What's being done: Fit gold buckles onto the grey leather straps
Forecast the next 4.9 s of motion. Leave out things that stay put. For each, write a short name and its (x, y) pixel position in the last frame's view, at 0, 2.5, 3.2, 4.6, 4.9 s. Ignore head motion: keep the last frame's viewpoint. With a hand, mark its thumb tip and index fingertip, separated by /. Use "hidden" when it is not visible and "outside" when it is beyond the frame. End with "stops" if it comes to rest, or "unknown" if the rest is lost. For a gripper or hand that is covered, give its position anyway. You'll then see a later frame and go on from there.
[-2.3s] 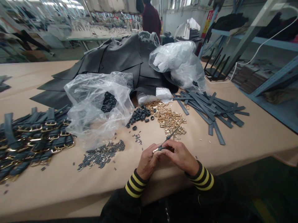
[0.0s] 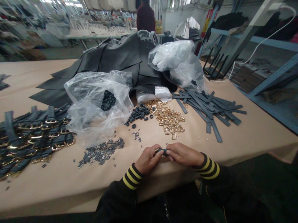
grey leather strap: hidden (184, 123) (178, 146) (171, 148) (170, 149)
left hand: (163, 152)/(162, 157) (139, 146)/(141, 146) (163, 147)/(164, 147) (157, 146)/(155, 141) (157, 144)/(153, 140)
right hand: (167, 152)/(172, 161) (184, 128)/(186, 133) (176, 147)/(173, 143) (169, 150)/(166, 146) (166, 151)/(164, 147)

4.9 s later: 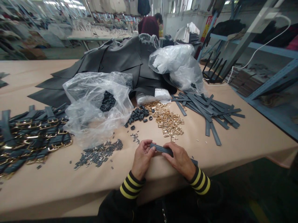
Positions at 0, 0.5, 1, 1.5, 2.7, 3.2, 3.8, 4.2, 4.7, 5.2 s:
grey leather strap: (169, 152) (163, 154) (163, 150) (168, 149) (167, 154) (164, 148) (165, 150) (180, 147) (194, 145) (182, 151)
small dark keeper loop: (133, 128) (133, 128) (133, 128) hidden (162, 151) (162, 145) hidden hidden hidden hidden
gold buckle: (173, 139) (173, 139) (173, 139) (173, 139) (173, 139) (173, 139) (173, 139) (176, 140) (180, 143) (173, 150)
left hand: (156, 147)/(152, 142) (158, 146)/(156, 144) (158, 150)/(161, 149) (134, 128)/(133, 128) (161, 152)/(161, 151) (161, 144)/(159, 143) (168, 153)/(168, 157) (168, 139)/(168, 143) (178, 142)/(179, 144) (173, 150)/(176, 147)
right hand: (164, 154)/(163, 149) (162, 155)/(161, 156) (162, 150)/(163, 151) (165, 147)/(166, 153) (168, 154)/(171, 161) (165, 147)/(165, 155) (166, 149)/(167, 154) (181, 148)/(181, 154) (185, 142)/(186, 146) (176, 150)/(176, 154)

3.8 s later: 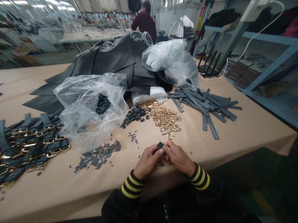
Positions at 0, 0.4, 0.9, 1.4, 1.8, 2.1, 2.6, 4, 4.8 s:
grey leather strap: (163, 148) (177, 143) (191, 141) (180, 148) (175, 146) (170, 146) (172, 153) (164, 151) (171, 158)
gold buckle: (170, 136) (173, 138) (177, 139) (170, 147) (166, 147) (166, 145) (161, 145) (166, 154) (165, 159)
left hand: (166, 150)/(166, 154) (165, 136)/(166, 141) (176, 139)/(177, 141) (170, 147)/(173, 144) (165, 146)/(165, 146) (165, 145)/(165, 144) (162, 146)/(161, 145) (166, 152)/(163, 153) (166, 159)/(166, 160)
right hand: (164, 147)/(165, 152) (178, 144)/(179, 151) (183, 138)/(184, 142) (173, 147)/(174, 151) (167, 148)/(169, 150) (171, 146)/(167, 147) (174, 154)/(168, 156) (166, 155)/(166, 158) (164, 164)/(173, 163)

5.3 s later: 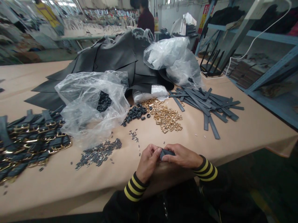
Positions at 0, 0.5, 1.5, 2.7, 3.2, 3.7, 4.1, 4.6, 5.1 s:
grey leather strap: (168, 154) (158, 146) hidden (163, 149) (159, 145) (160, 138) (161, 139) stops
small dark keeper loop: (124, 124) (124, 124) hidden (153, 141) (155, 139) (154, 141) stops
left hand: (161, 149)/(158, 153) (150, 141)/(147, 146) (147, 142)/(149, 140) (153, 147)/(155, 146) (151, 145)/(152, 145) (151, 142)/(149, 145) (152, 143)/(150, 146) (154, 144)/(152, 146) (155, 146)/(153, 147)
right hand: (163, 160)/(166, 158) (154, 149)/(158, 152) (120, 122)/(121, 124) (155, 144)/(154, 141) (158, 142)/(156, 140) (158, 143)/(158, 141) stops

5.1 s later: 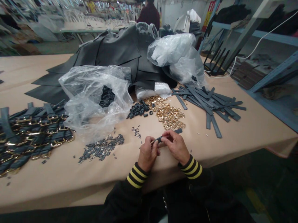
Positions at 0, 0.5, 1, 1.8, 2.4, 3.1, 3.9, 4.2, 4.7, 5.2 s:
grey leather strap: (166, 136) (165, 137) (165, 138) (167, 135) (168, 136) (168, 147) (167, 147) (167, 145) (167, 146) (168, 149)
small dark keeper loop: (159, 139) (160, 141) (159, 141) (157, 143) (163, 145) (169, 147) (166, 147) (166, 145) (167, 146) (167, 149)
left hand: (158, 142)/(156, 143) (158, 141)/(156, 142) (158, 141)/(156, 143) (157, 140)/(157, 143) (162, 144)/(160, 144) (161, 144)/(159, 147) (163, 145)/(160, 147) (163, 145)/(161, 147) (165, 146)/(164, 149) (166, 147)/(164, 150)
right hand: (162, 139)/(162, 138) (162, 138)/(162, 138) (161, 140)/(161, 140) (160, 143)/(160, 143) (161, 144)/(162, 147) (173, 149)/(176, 152) (169, 149)/(173, 154) (168, 147)/(174, 153) (169, 148)/(174, 155) (169, 150)/(175, 155)

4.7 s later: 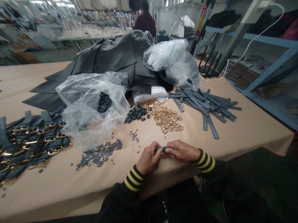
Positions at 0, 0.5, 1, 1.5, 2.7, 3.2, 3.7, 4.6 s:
grey leather strap: (165, 149) (166, 153) (167, 151) (167, 150) hidden (7, 124) hidden hidden
grey leather strap: (178, 105) (178, 105) (178, 105) (178, 105) (178, 105) (178, 104) (182, 109) (173, 144)
right hand: (167, 151)/(172, 158) (166, 153)/(173, 158) (168, 151)/(173, 157) (167, 153)/(170, 156) (180, 117)/(180, 119) (180, 108)/(181, 107) (183, 114)/(184, 116) (168, 147)/(165, 143)

